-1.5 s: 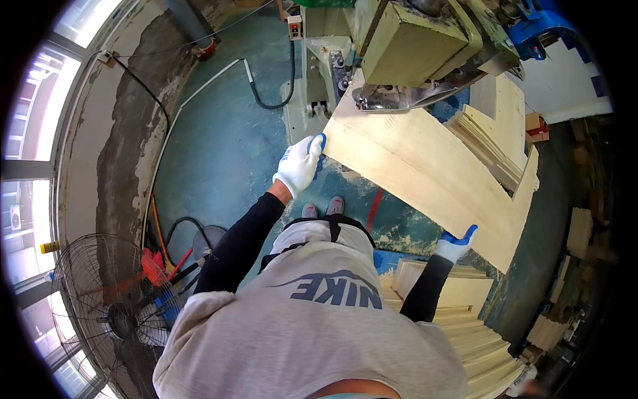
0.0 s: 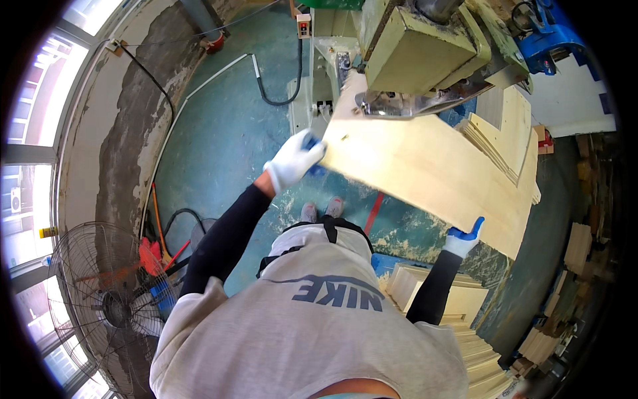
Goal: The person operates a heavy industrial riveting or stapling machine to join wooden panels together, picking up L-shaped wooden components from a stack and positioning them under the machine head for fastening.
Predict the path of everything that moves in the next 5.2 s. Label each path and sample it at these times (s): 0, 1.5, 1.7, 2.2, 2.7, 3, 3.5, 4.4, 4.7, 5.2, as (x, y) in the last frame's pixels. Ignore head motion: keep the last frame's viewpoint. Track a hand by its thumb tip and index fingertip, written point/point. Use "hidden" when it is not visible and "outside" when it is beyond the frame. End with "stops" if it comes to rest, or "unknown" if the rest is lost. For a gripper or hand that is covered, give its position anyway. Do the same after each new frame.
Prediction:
L-shaped plywood panel: (429, 168) (414, 165) (418, 168) (391, 168) (367, 147) (367, 146) (367, 144) (357, 152) (321, 143) (322, 140)
left hand: (325, 146)/(321, 149) (305, 131)/(301, 116) (306, 129)/(303, 115) (255, 155)/(252, 139) (221, 134)/(220, 122) (217, 130)/(217, 119) (216, 126)/(220, 117) (266, 155)/(278, 149) (206, 161)/(214, 149) (221, 148)/(223, 137)
right hand: (482, 220)/(477, 208) (470, 215)/(463, 203) (473, 218)/(467, 205) (457, 211)/(449, 197) (439, 180)/(430, 170) (432, 186)/(423, 175) (428, 181)/(421, 169) (469, 217)/(462, 202) (434, 188)/(428, 175) (430, 182)/(421, 170)

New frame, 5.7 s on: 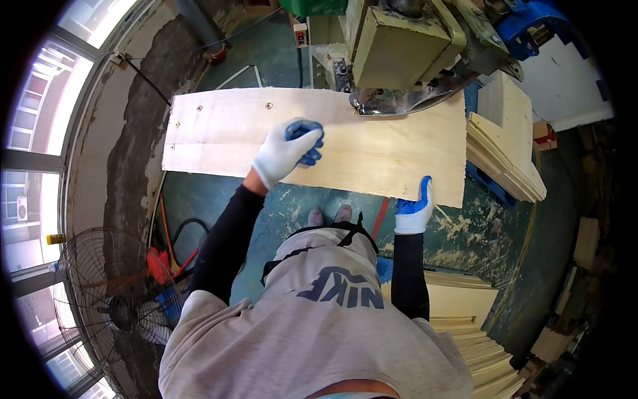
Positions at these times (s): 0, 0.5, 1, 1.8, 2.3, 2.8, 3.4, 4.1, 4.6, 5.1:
L-shaped plywood panel: (334, 145) (333, 156) (346, 143) (331, 143) (322, 139) (309, 149) (279, 159) (270, 149) (268, 152) (268, 145)
left hand: (315, 131)/(319, 136) (352, 99)/(353, 115) outside (309, 229)/(318, 229) (304, 164)/(316, 158) (270, 168)/(268, 155) (208, 175)/(201, 159) (205, 161)/(201, 149) (214, 168)/(210, 154) (282, 181)/(259, 169)
right hand: (431, 180)/(423, 169) (429, 179)/(420, 168) (424, 173)/(425, 163) (431, 178)/(424, 167) (432, 177)/(423, 167) (473, 198)/(458, 180) (382, 169)/(382, 163) (366, 151)/(365, 148) (365, 155)/(363, 152) (359, 154)/(360, 149)

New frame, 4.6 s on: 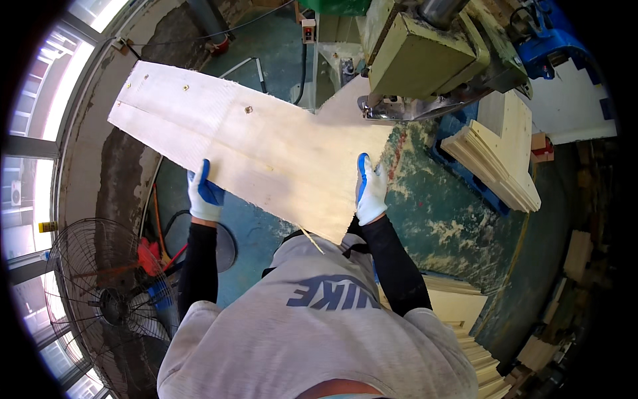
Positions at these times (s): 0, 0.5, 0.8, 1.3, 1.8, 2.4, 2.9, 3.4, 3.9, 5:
L-shaped plywood panel: (267, 150) (268, 143) (254, 153) (195, 181) (198, 174) (201, 168) (249, 223) (451, 204) (527, 161) (501, 138)
left hand: (211, 164)/(208, 149) (282, 181)/(258, 167) (247, 195)/(233, 176) (183, 216)/(176, 198) (185, 204)/(182, 187) (186, 204)/(180, 187) (222, 248)/(224, 239) (432, 209)/(430, 202) (514, 184)/(512, 173) (500, 200)/(495, 199)
right hand: (366, 158)/(364, 154) (361, 156)/(361, 152) (346, 167)/(343, 160) (326, 152)/(325, 160) (321, 149)/(322, 158) (328, 147)/(326, 154) (350, 199)/(344, 200) (503, 245)/(500, 246) (524, 187)/(524, 188) (516, 162)/(520, 160)

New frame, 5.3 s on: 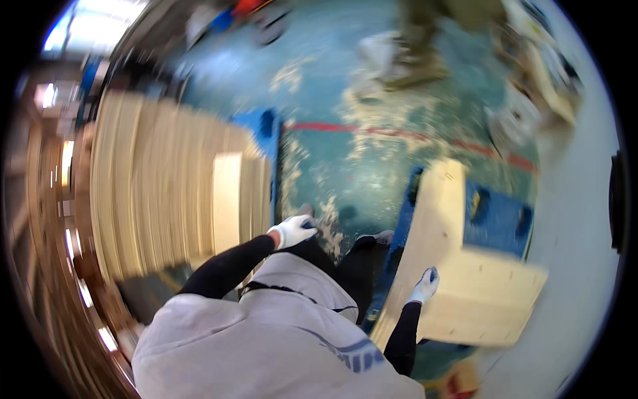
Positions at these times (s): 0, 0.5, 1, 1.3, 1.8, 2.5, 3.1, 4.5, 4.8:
L-shaped plywood panel: (227, 199) (214, 206) (215, 214) (206, 216) (194, 193) (242, 58) outside outside outside
left hand: (315, 230)/(312, 228) (235, 235)/(231, 235) (239, 241)/(229, 241) (236, 273)/(225, 273) (204, 239)/(205, 233) (264, 69)/(267, 73) (226, 20)/(236, 21) outside outside
right hand: (429, 270)/(432, 269) (293, 206)/(296, 204) (255, 225)/(263, 227) (253, 215)/(258, 218) (281, 133)/(282, 141) (369, 128)/(370, 133) (343, 46)/(344, 45) (271, 98)/(287, 90) (272, 97)/(290, 90)

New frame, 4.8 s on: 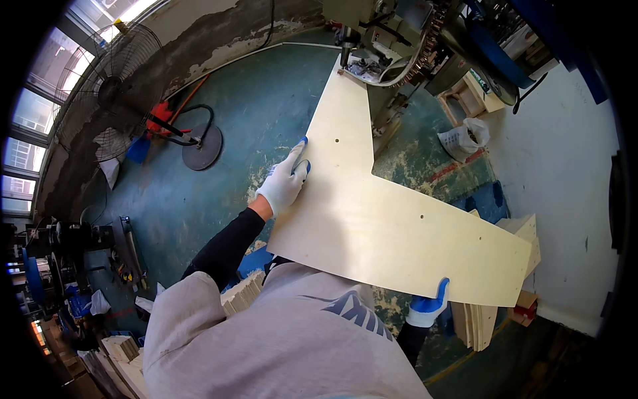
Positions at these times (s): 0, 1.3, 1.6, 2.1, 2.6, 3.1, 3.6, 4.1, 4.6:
L-shaped plywood panel: (369, 219) (371, 221) (369, 220) (359, 163) (367, 132) (356, 146) (349, 146) (346, 144) (341, 144)
left hand: (305, 165)/(301, 145) (284, 219)/(281, 193) (281, 218)/(279, 191) (274, 147)/(275, 125) (296, 105)/(298, 91) (285, 124)/(288, 114) (280, 114)/(287, 98) (276, 110)/(283, 89) (272, 108)/(285, 104)
right hand: (448, 281)/(442, 266) (448, 281)/(444, 264) (448, 277)/(442, 259) (437, 234)/(431, 218) (442, 203)/(436, 191) (426, 229)/(421, 215) (412, 239)/(411, 226) (404, 242)/(403, 228) (403, 238)/(403, 221)

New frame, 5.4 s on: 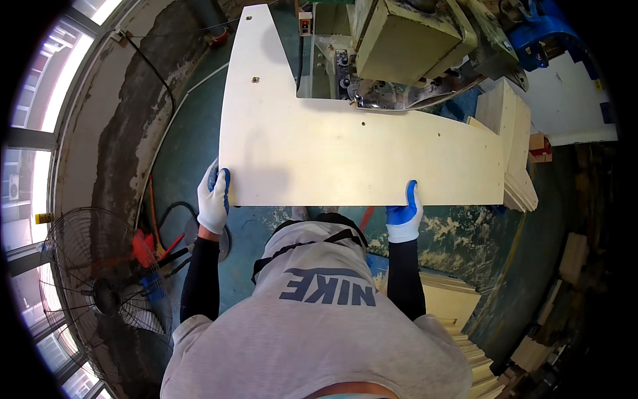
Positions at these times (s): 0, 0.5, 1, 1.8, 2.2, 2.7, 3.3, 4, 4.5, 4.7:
L-shaped plywood panel: (334, 155) (329, 138) (332, 138) (337, 142) (337, 142) (326, 142) (330, 136) (288, 148) stops
left hand: (222, 170)/(225, 157) (215, 140)/(218, 130) (223, 144)/(221, 133) (350, 110)/(343, 95) (285, 36)/(292, 36) (242, 146)/(219, 119) (239, 139)/(218, 114) (171, 174)/(156, 156) stops
right hand: (417, 184)/(406, 173) (402, 167)/(392, 158) stops

